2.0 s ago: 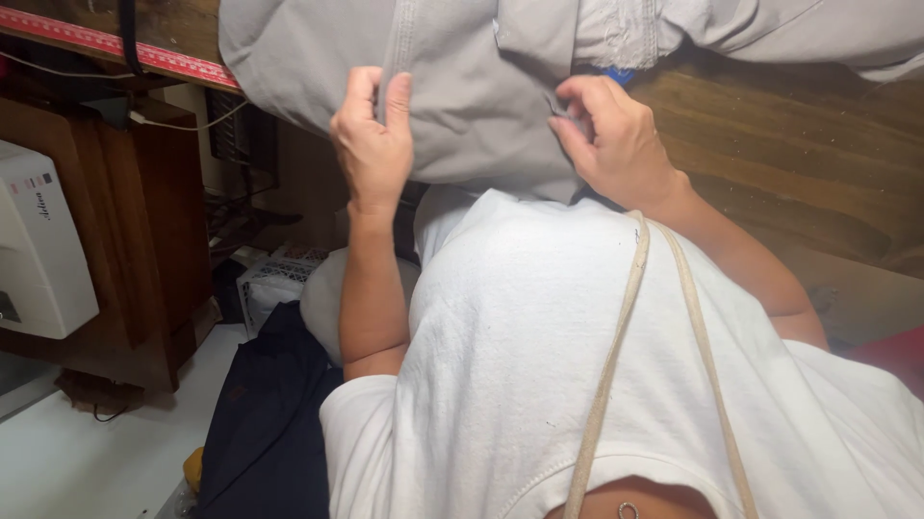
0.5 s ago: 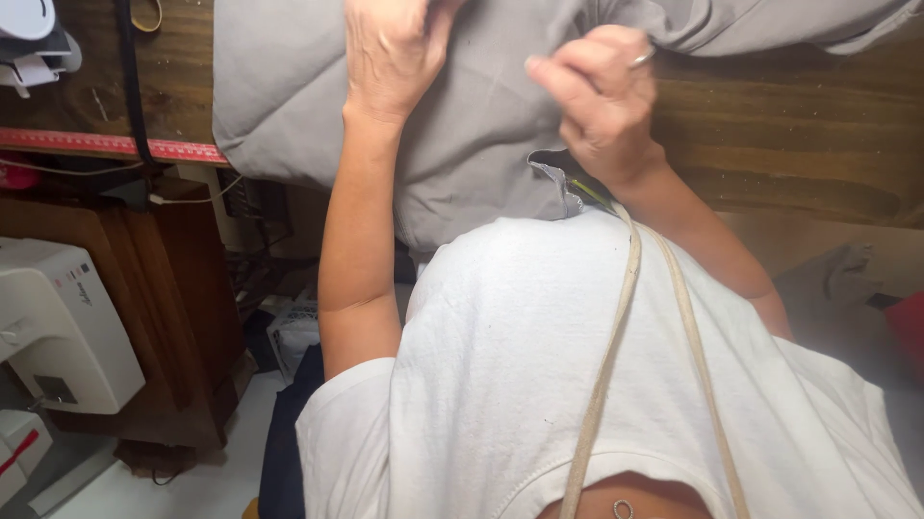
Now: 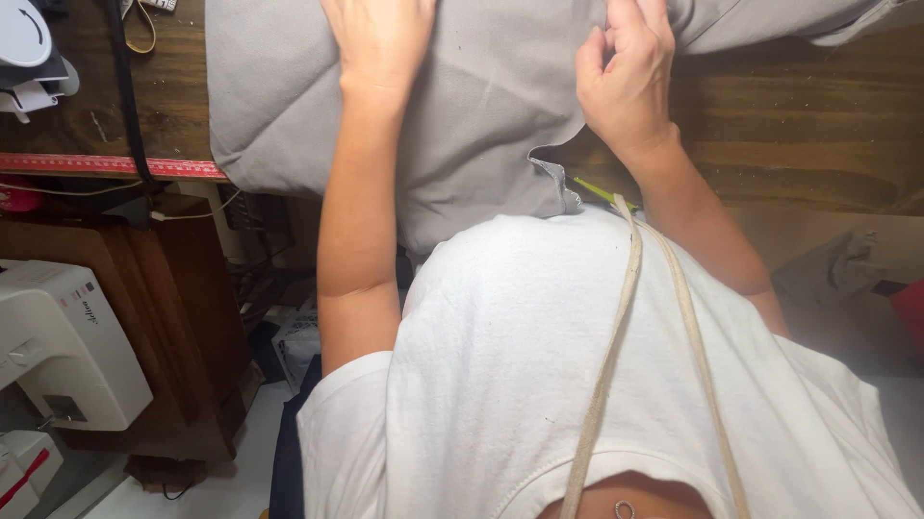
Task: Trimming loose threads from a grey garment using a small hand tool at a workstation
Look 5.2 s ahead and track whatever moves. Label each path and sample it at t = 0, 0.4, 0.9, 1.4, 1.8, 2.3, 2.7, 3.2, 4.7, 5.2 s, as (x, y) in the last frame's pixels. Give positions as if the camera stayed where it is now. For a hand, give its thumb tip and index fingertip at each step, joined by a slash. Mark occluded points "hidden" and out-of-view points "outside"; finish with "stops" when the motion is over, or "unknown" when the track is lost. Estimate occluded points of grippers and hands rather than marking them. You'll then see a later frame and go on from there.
grey garment: (498, 79) (527, 92) (539, 60) (536, 46) (543, 46) (562, 66) (552, 59) (552, 57) (544, 31) (544, 29)
yellow-green thread snips: (592, 189) (592, 189) (592, 189) (592, 189) (592, 189) (592, 189) (590, 193) (615, 150) (583, 9) (590, 1)
left hand: outside/(482, 7) outside/(524, 3) outside/(492, 2) (462, 23)/outside (492, 11)/outside outside outside outside outside outside
right hand: (603, 38)/(613, 43) (576, 51)/outside outside outside outside unknown

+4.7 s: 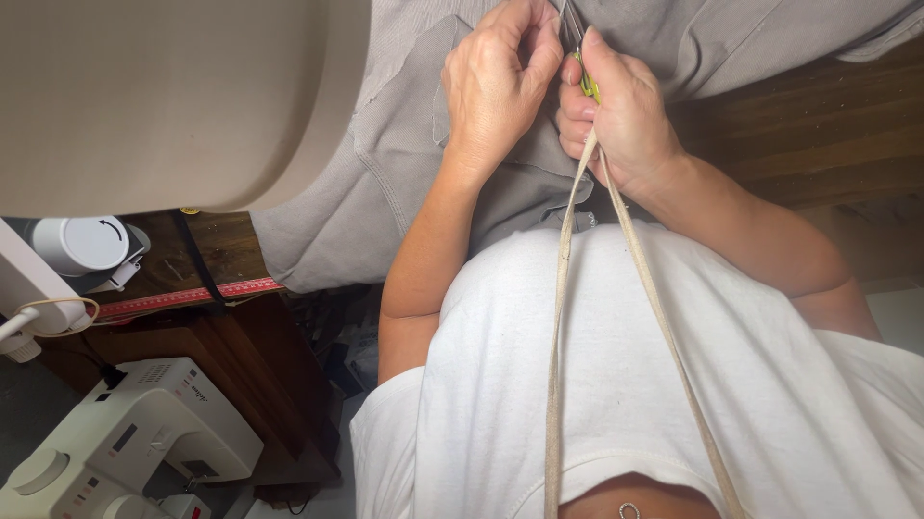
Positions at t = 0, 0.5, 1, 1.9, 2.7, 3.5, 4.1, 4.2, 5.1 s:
yellow-green thread snips: (580, 61) (586, 53) (586, 66) (585, 61) (582, 60) (579, 50) stops
left hand: (547, 34)/(544, 42) (545, 35)/(538, 41) (544, 39)/(539, 38) (543, 34)/(542, 38) (549, 24)/(540, 27) (547, 26)/(542, 33) (546, 26)/(540, 33) (546, 28)/(542, 31) (548, 11)/(546, 14)

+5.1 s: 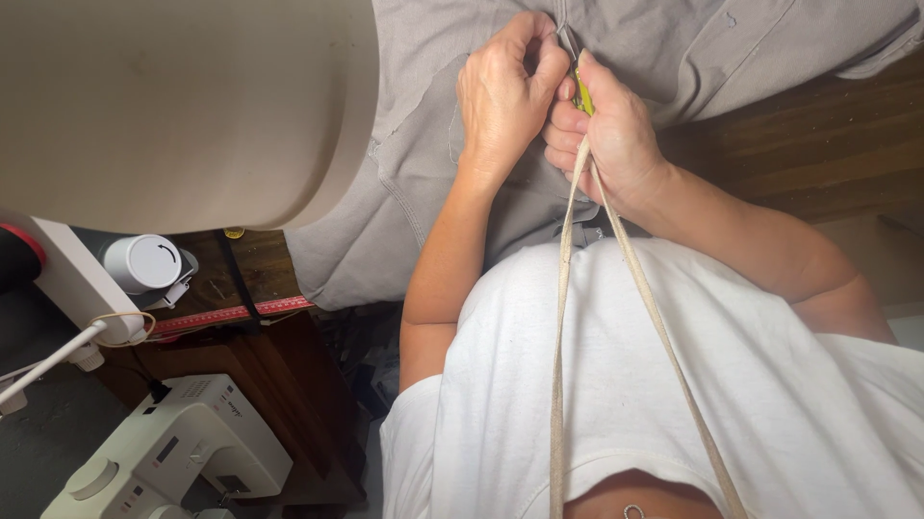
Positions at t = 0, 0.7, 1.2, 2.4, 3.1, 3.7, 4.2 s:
yellow-green thread snips: (577, 76) (586, 78) (602, 95) (583, 85) stops
left hand: (550, 49)/(549, 52) (553, 40)/(545, 66) (552, 56)/(535, 85) (555, 56)/(547, 72) (550, 60)/(543, 69) (547, 67)/(538, 73) (548, 68)/(537, 71)
right hand: (583, 54)/(569, 97) (592, 54)/(575, 96) (605, 65)/(587, 108) (587, 65)/(577, 110) (591, 67)/(578, 111) (585, 57)/(572, 102) (591, 57)/(574, 104)

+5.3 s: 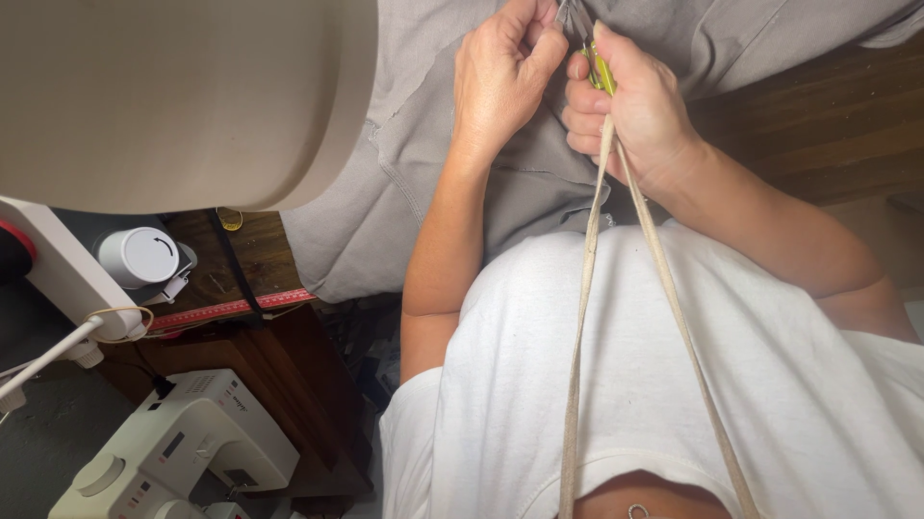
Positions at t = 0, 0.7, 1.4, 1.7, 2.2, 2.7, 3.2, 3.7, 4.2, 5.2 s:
yellow-green thread snips: (592, 55) (590, 48) (590, 46) (589, 44) (593, 37) (594, 53) (590, 47) (594, 37) stops
left hand: (552, 35)/(539, 45) (557, 23)/(545, 22) (555, 10)/(546, 36) (557, 13)/(547, 34) (554, 13)/(543, 34) (554, 3)/(528, 39) (553, 10)/(540, 33) (549, 15)/(535, 34) (550, 6)/(533, 31) (546, 15)/(534, 34)
right hand: (599, 24)/(580, 72) (597, 15)/(579, 65) (599, 13)/(576, 63) (598, 12)/(578, 63) (599, 1)/(582, 55) (599, 22)/(583, 73) (596, 18)/(580, 68) (599, 10)/(585, 60) stops

